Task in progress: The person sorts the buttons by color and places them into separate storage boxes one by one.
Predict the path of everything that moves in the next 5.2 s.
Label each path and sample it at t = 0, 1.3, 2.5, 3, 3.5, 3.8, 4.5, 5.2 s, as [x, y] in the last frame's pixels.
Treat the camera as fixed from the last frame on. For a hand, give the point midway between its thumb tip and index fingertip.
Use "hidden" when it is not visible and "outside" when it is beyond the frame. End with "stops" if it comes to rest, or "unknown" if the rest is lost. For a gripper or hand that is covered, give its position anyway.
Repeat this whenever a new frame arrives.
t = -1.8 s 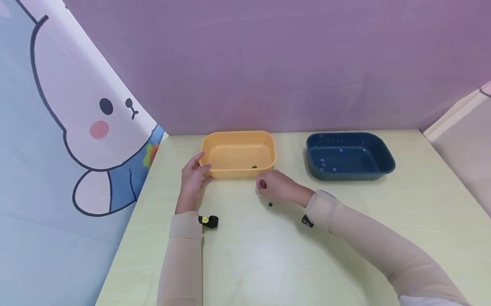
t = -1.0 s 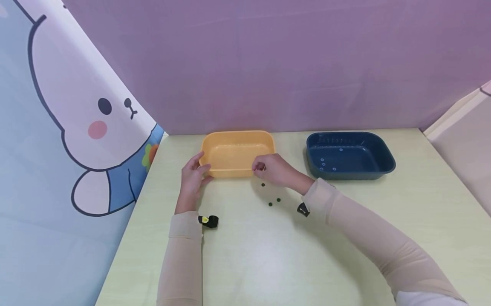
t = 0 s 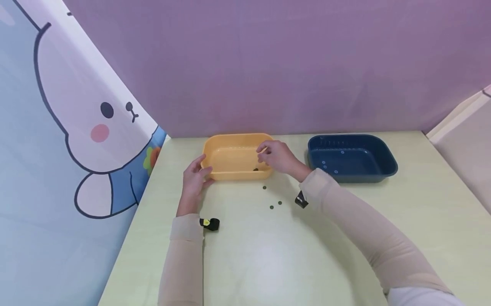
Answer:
small dark green button: [280, 203] [280, 203] [280, 203] [280, 203] [278, 202] [277, 201] [276, 199] [267, 190]
right hand: [257, 155] [260, 166] [278, 199] [278, 202] [278, 200] [280, 200] [280, 200] [267, 194]

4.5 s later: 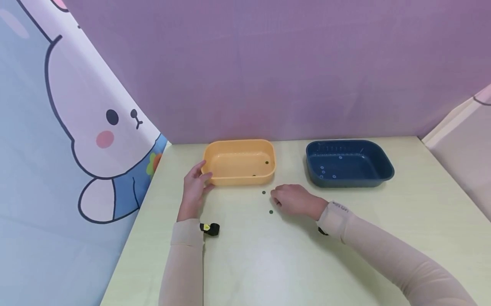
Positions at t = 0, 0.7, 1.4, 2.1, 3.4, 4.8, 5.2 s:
small dark green button: [275, 202] [266, 194] [262, 176] [262, 169] hidden hidden hidden
right hand: [279, 204] [266, 198] [261, 179] [260, 171] [266, 160] [266, 195] [265, 195]

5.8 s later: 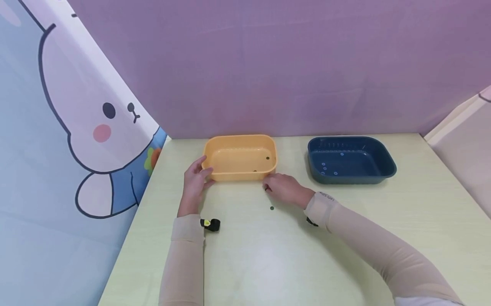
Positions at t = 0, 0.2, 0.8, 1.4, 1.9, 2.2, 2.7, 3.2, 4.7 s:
small dark green button: [265, 188] [267, 188] [268, 189] [264, 185] [263, 169] [263, 163] [266, 167] stops
right hand: [265, 192] [267, 191] [269, 195] [264, 188] [262, 169] [262, 163] [264, 159] [266, 173] [270, 210]

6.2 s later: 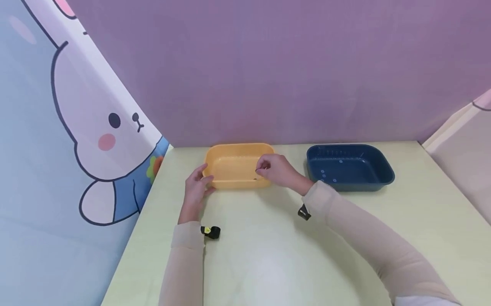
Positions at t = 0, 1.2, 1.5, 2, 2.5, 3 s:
small dark green button: [257, 171] [257, 161] [257, 161] [256, 161] [256, 163] [261, 178]
right hand: [255, 172] [257, 161] stops

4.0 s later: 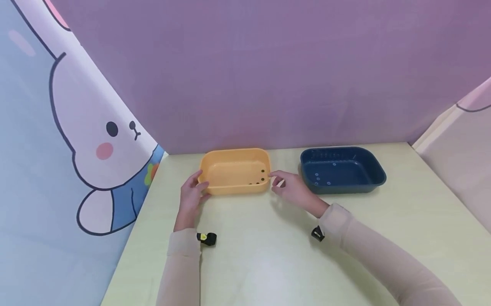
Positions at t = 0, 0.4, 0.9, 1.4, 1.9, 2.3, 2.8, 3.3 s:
yellow plastic storage box: [235, 171] [238, 172] [246, 171] [254, 168] [255, 166] stops
left hand: [203, 176] [205, 177] [214, 176] [224, 174] [224, 171] [231, 166] [252, 169] [250, 175]
right hand: [269, 181] [267, 186] [275, 185] [284, 180] [283, 179] [301, 174] [365, 164] [378, 170]

